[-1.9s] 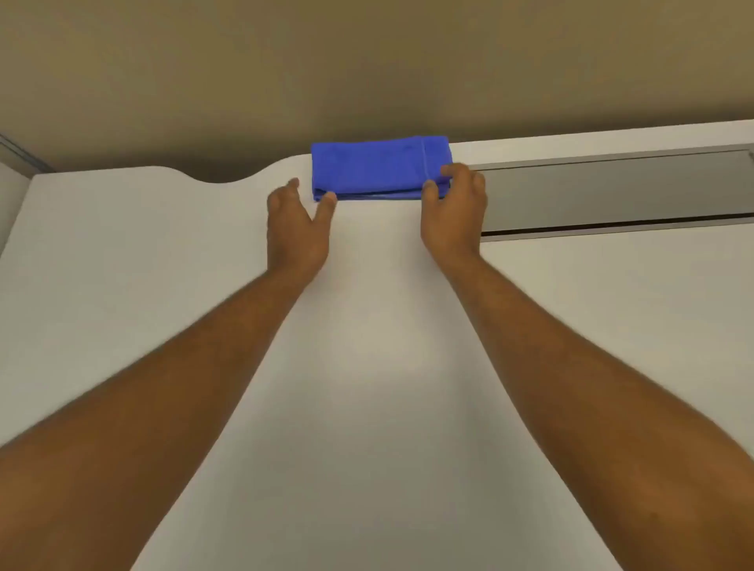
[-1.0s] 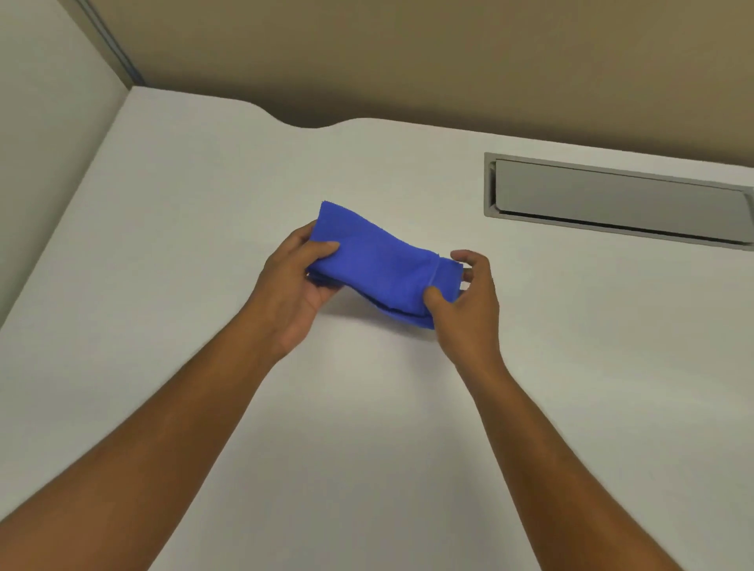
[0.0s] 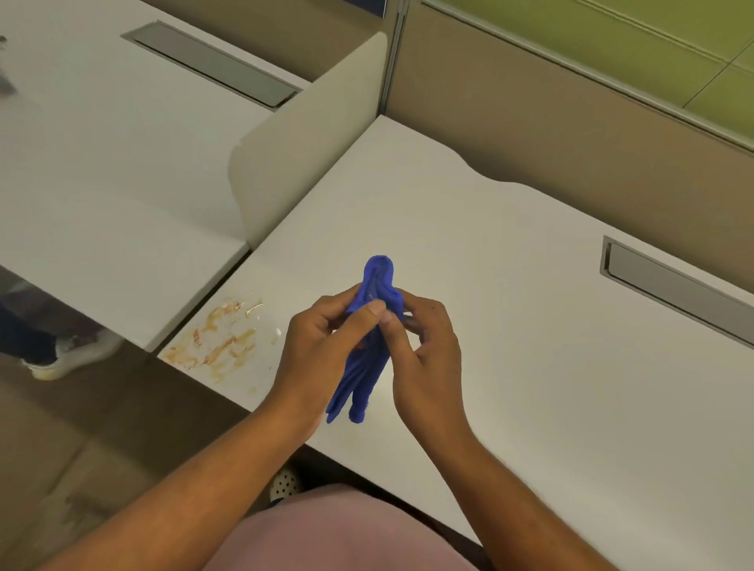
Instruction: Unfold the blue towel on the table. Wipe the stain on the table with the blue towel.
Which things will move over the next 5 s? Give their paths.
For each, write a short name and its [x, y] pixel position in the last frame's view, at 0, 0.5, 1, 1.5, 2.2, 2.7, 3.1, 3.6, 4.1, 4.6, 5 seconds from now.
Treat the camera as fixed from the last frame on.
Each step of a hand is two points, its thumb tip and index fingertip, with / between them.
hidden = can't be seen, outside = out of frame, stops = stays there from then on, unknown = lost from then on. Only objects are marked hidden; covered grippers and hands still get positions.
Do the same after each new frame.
blue towel: [369, 338] [341, 339] [305, 259] [300, 308] [301, 319] [265, 343] [275, 302] [265, 358] [266, 369] [211, 354] [251, 295]
left hand: [376, 303]/[382, 287] [306, 295]/[323, 281] [243, 224]/[262, 207] [265, 369]/[281, 358] [265, 410]/[237, 428] [257, 422]/[234, 424] [258, 430]/[239, 442] [270, 447]/[257, 447] [286, 448]/[295, 436] [294, 451]/[293, 444] [294, 448]/[291, 443]
right hand: [388, 306]/[380, 293] [390, 309]/[374, 301] [378, 244]/[365, 235] [371, 326]/[357, 320] [250, 338]/[262, 278] [214, 380]/[209, 318] [232, 316]/[220, 284] [230, 389]/[196, 361] [237, 408]/[197, 393] [166, 393]/[158, 378] [205, 310]/[222, 299]

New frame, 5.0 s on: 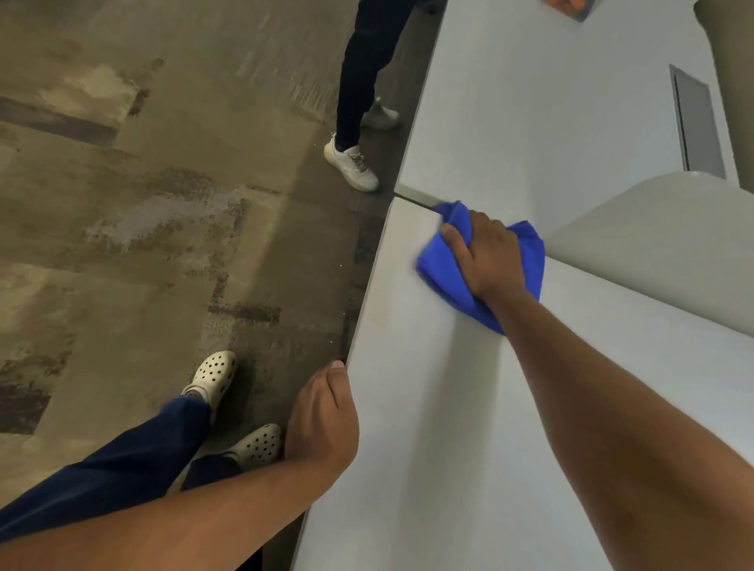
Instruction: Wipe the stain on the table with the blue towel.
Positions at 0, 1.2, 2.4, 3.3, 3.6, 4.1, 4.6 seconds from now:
blue towel: [483, 264] [422, 341] [423, 240] [442, 328] [400, 308] [406, 237] [391, 281]
left hand: [335, 367]/[334, 361] [326, 371]/[350, 376] [356, 367]/[354, 355] [364, 366]/[346, 351] [358, 355]/[346, 344] [359, 356]/[354, 344] [357, 357]/[356, 344]
right hand: [454, 224]/[467, 237] [375, 318]/[406, 270] [394, 191]/[409, 215] [409, 310]/[438, 269] [367, 341]/[357, 311] [366, 261]/[385, 246] [342, 302]/[368, 293]

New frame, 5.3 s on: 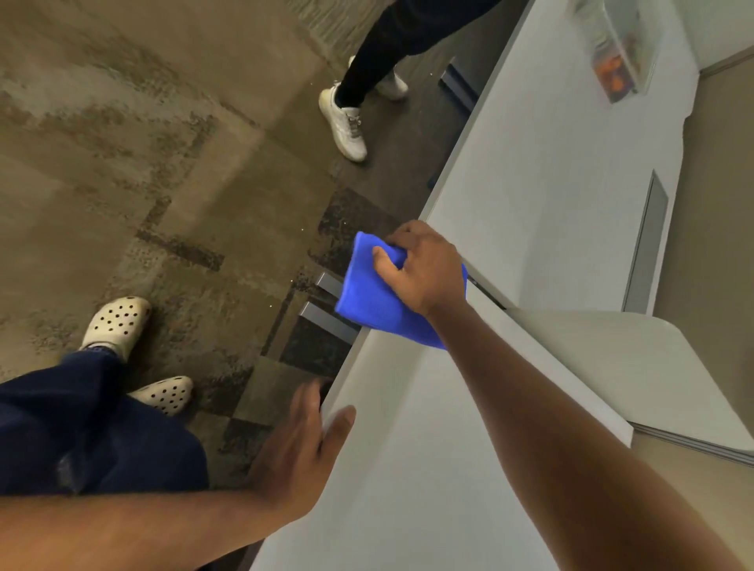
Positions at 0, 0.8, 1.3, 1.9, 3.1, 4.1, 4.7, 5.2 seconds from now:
blue towel: [398, 290] [416, 288] [401, 309] [405, 374] [431, 338] [414, 300] [421, 294] [392, 320]
left hand: [350, 408]/[338, 382] [348, 408]/[333, 377] [348, 407]/[335, 378] outside/[347, 532] [293, 547]/[352, 509] [294, 547]/[353, 509] unknown
right hand: [381, 247]/[386, 249] [403, 251]/[414, 236] [372, 295]/[385, 253] [371, 365]/[384, 314] [419, 313]/[458, 301] [379, 285]/[401, 243] [387, 265]/[431, 245] [360, 312]/[365, 282]

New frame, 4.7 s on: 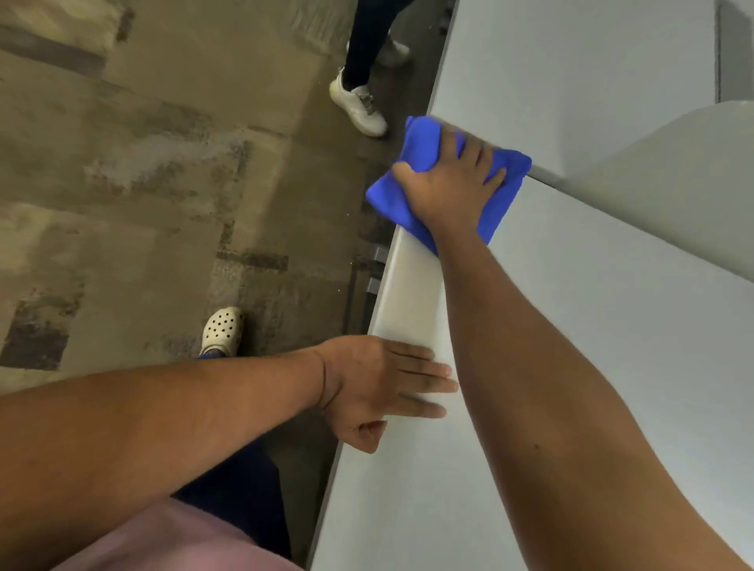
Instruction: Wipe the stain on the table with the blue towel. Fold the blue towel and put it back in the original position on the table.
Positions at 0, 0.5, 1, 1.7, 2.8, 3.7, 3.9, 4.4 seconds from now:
blue towel: [448, 185] [423, 213] [476, 186] [435, 263] [527, 258] [513, 279] [496, 281] [464, 299]
right hand: [403, 163]/[444, 135] [388, 209]/[389, 189] [458, 152]/[468, 155] [382, 256]/[430, 207] [532, 362]/[563, 330] [584, 347]/[592, 337] [528, 382]/[545, 363] [461, 389]/[453, 369]

